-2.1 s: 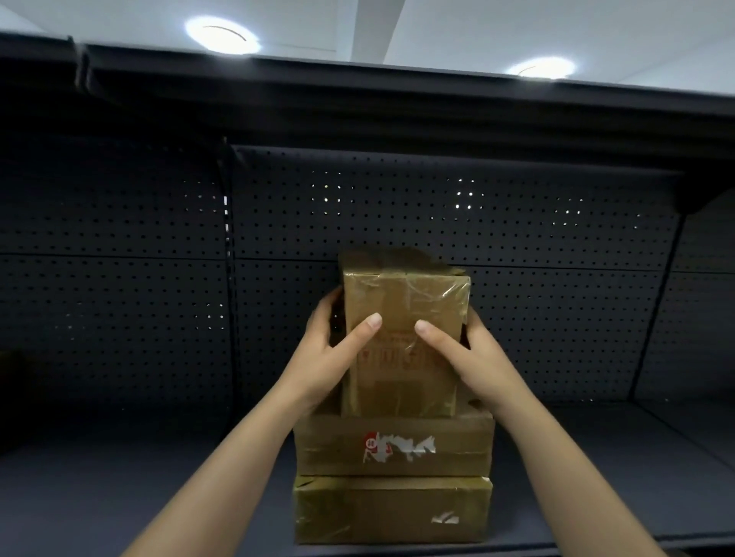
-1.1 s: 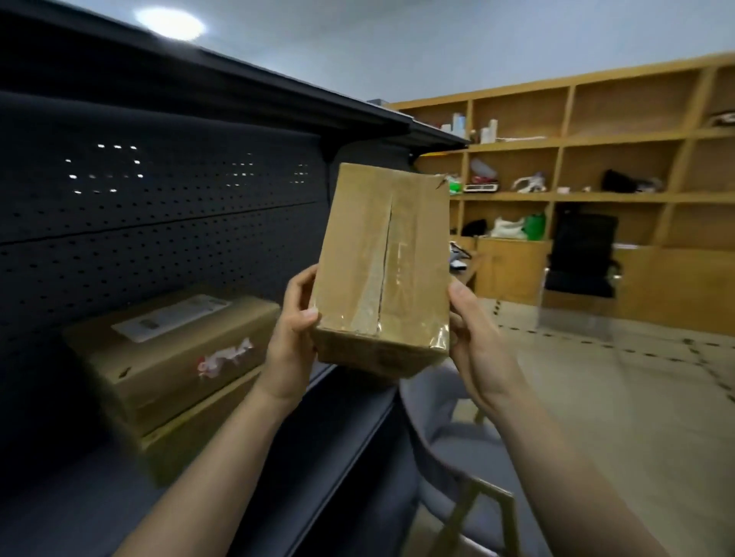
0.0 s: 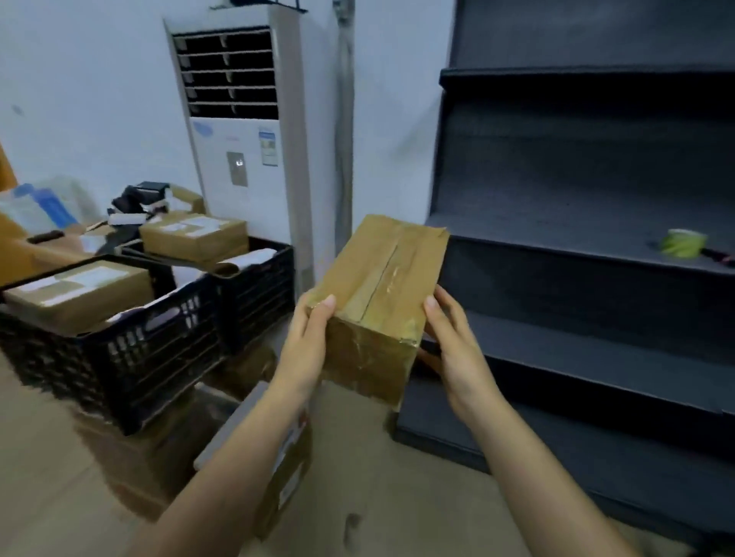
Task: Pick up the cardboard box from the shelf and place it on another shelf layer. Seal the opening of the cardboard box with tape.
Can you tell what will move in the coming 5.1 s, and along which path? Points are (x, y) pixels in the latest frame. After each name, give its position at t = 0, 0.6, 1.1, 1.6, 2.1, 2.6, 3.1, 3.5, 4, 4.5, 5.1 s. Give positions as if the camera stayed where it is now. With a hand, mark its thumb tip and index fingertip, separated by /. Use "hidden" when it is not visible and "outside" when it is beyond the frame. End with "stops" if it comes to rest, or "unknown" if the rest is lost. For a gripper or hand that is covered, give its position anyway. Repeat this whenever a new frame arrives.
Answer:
cardboard box with red print and white label: (377, 308) (496, 255) (572, 222) (588, 216) (598, 212) stops
left hand: (332, 292)/(335, 286) (466, 230)/(468, 231) (547, 202)/(545, 209) (569, 184)/(567, 186) (588, 181)/(589, 187) (584, 187)/(584, 189) (579, 182)/(583, 188) (577, 191)/(578, 175) (584, 191)/(583, 193) (584, 191)/(583, 192) (604, 194)/(598, 194)
right hand: (428, 297)/(431, 282) (526, 250)/(544, 240) (596, 214)/(612, 209) (609, 200)/(625, 197) (603, 193)/(605, 190) (604, 192)/(606, 190) (593, 191)/(591, 185) (587, 190)/(586, 191) (588, 189)/(586, 190) (587, 189)/(585, 190) (615, 197)/(620, 199)

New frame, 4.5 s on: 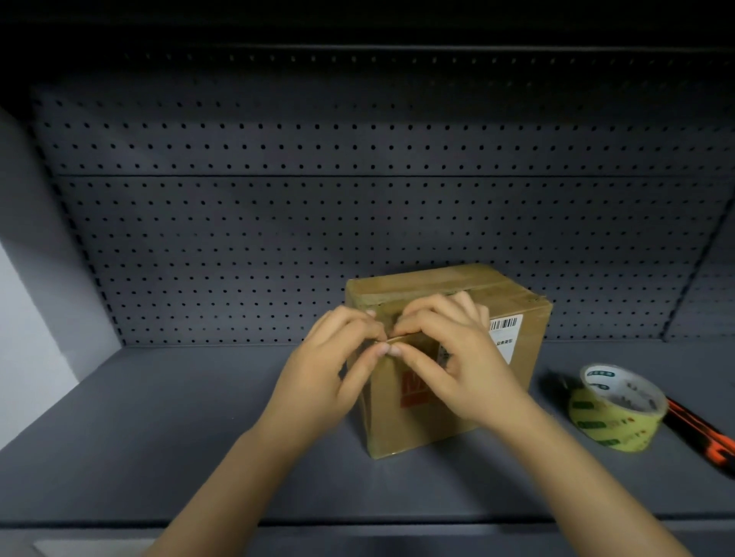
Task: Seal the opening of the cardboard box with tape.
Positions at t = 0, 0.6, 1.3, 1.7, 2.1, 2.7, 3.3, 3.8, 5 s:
yellow-green roll of clear tape: (618, 408) (618, 408) (618, 408) (630, 407) (626, 396) (628, 392) (613, 495) (574, 521) (422, 421)
left hand: (384, 342)/(385, 338) (436, 375)/(418, 366) (576, 364)/(564, 362) (658, 416)/(620, 397) (654, 418)/(637, 412) (662, 441)/(651, 419) (624, 486)/(613, 463) (584, 508)/(580, 486) (432, 381)/(443, 400)
right hand: (389, 341)/(389, 333) (467, 367)/(483, 370) (593, 345)/(611, 347) (655, 367)/(679, 366) (679, 372)/(701, 374) (658, 372)/(651, 371) (679, 473)/(665, 446) (618, 449)/(611, 451) (420, 333)/(423, 341)

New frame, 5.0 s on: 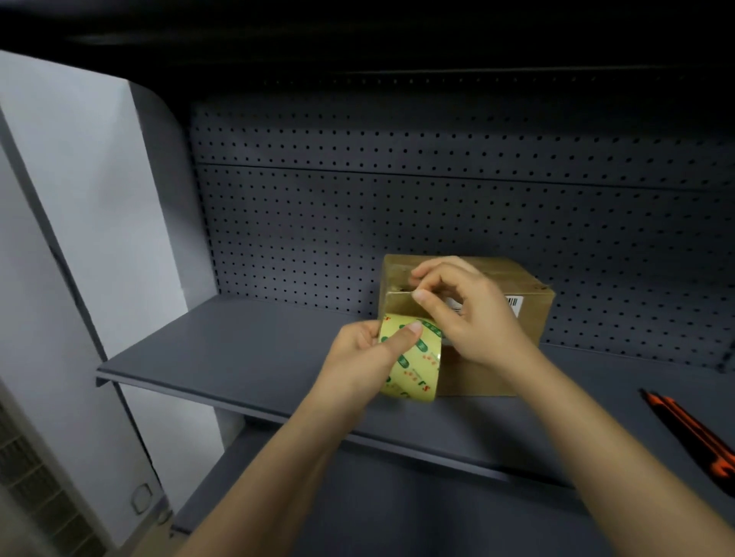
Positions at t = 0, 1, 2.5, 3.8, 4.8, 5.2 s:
yellow-green roll of clear tape: (410, 358) (415, 353) (412, 341) (411, 344) (599, 378) (624, 382)
left hand: (418, 325)/(425, 342) (408, 321)/(424, 334) (406, 316)/(399, 357) (405, 321)/(418, 343) (574, 346)/(585, 364) (593, 346)/(599, 365)
right hand: (418, 291)/(419, 297) (403, 250)/(404, 259) (394, 292)/(387, 278) (400, 292)/(394, 274) (721, 386)/(714, 377) (682, 433)/(726, 453)

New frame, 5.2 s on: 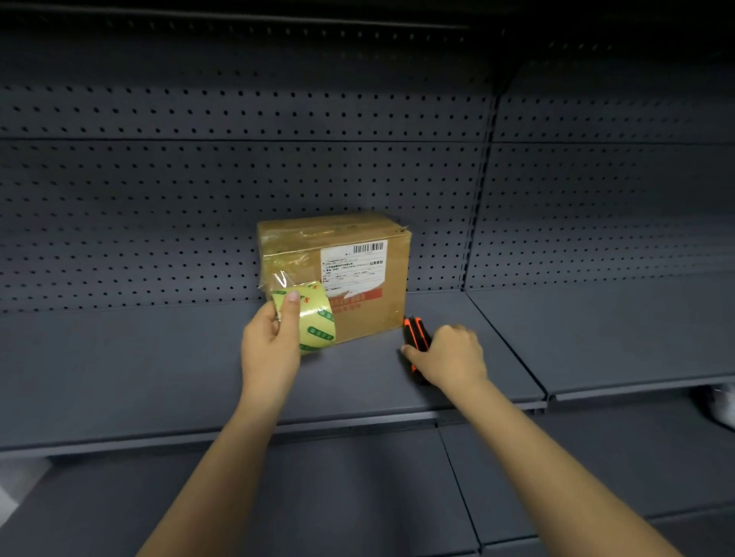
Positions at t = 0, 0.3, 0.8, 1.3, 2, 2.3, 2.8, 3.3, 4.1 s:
yellow-green roll of clear tape: (305, 317) (304, 316) (291, 316) (257, 325) (260, 323) (260, 322) (263, 321) (265, 330) (231, 350)
orange and black utility knife: (418, 345) (436, 318) (397, 283) (322, 271) (311, 273) (307, 270) (304, 267) (339, 272) (339, 357)
left hand: (291, 290)/(310, 306) (290, 290)/(309, 307) (278, 278)/(290, 312) (234, 296)/(235, 301) (235, 284)/(239, 287) (234, 285)/(238, 285) (233, 284)/(240, 281) (235, 296)/(242, 291) (204, 321)/(205, 312)
right hand: (404, 346)/(435, 352) (438, 330)/(448, 320) (396, 291)/(391, 274) (313, 276)/(307, 263) (279, 282)/(294, 266) (269, 277)/(295, 264) (270, 270)/(284, 253) (310, 276)/(325, 267) (306, 325)/(320, 321)

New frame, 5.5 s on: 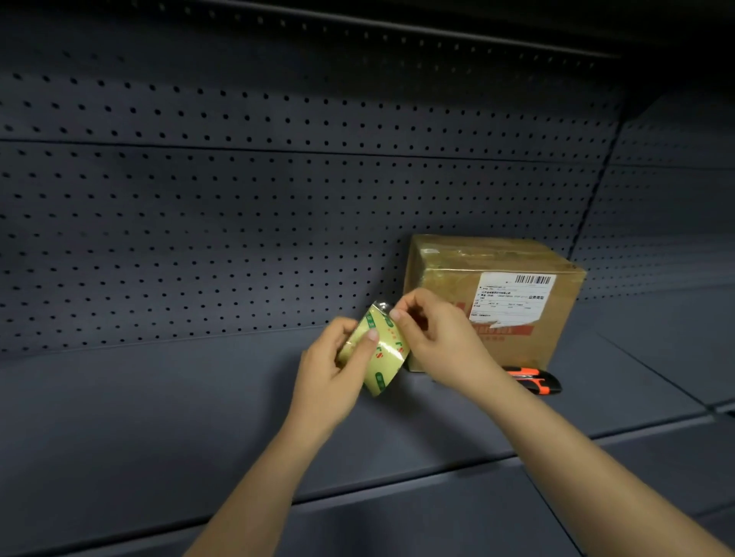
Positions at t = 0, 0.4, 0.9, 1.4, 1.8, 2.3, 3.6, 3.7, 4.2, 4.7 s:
cardboard box with red print and white label: (491, 304) (491, 304) (491, 304) (491, 304) (491, 304) (491, 304) (491, 304) (468, 297) (482, 303) (482, 304)
yellow-green roll of clear tape: (374, 350) (377, 349) (383, 355) (373, 309) (399, 307) (389, 286) (391, 305) (392, 305) (437, 323) (428, 346)
left hand: (376, 328)/(371, 341) (380, 327)/(369, 347) (369, 335)/(373, 347) (386, 278)/(372, 295) (415, 270)/(406, 259) (403, 237)/(390, 250) (401, 246)/(388, 266) (401, 251)/(381, 284) (436, 288)/(437, 306) (443, 301)/(431, 324)
right hand: (392, 310)/(394, 317) (402, 313)/(403, 320) (398, 290)/(404, 305) (432, 240)/(438, 250) (462, 249)/(467, 263) (454, 221)/(469, 239) (441, 256)/(428, 252) (443, 255)/(427, 254) (487, 266)/(467, 260) (468, 261)/(464, 274)

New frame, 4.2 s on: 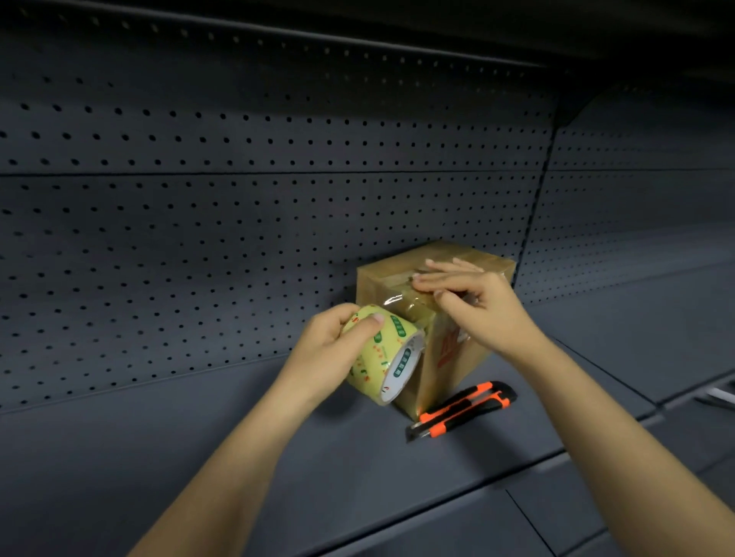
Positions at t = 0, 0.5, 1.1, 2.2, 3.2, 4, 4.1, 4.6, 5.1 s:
yellow-green roll of clear tape: (382, 354) (378, 377) (379, 386) (385, 385) (400, 392) stops
orange and black utility knife: (463, 410) (463, 410) (463, 410) (463, 410) (537, 394) (426, 358) (428, 357) (459, 379) (467, 384)
left hand: (378, 316)/(382, 335) (389, 327)/(380, 351) (391, 337)/(377, 363) (380, 327)/(371, 361) (385, 332)/(399, 333) stops
right hand: (431, 287)/(411, 281) (412, 283)/(410, 295) (394, 305)/(412, 298) (494, 339)/(484, 337) (527, 402)/(536, 385) (445, 357)/(444, 334) (463, 362)/(447, 334) (500, 373)/(486, 351) (487, 373)/(489, 357)

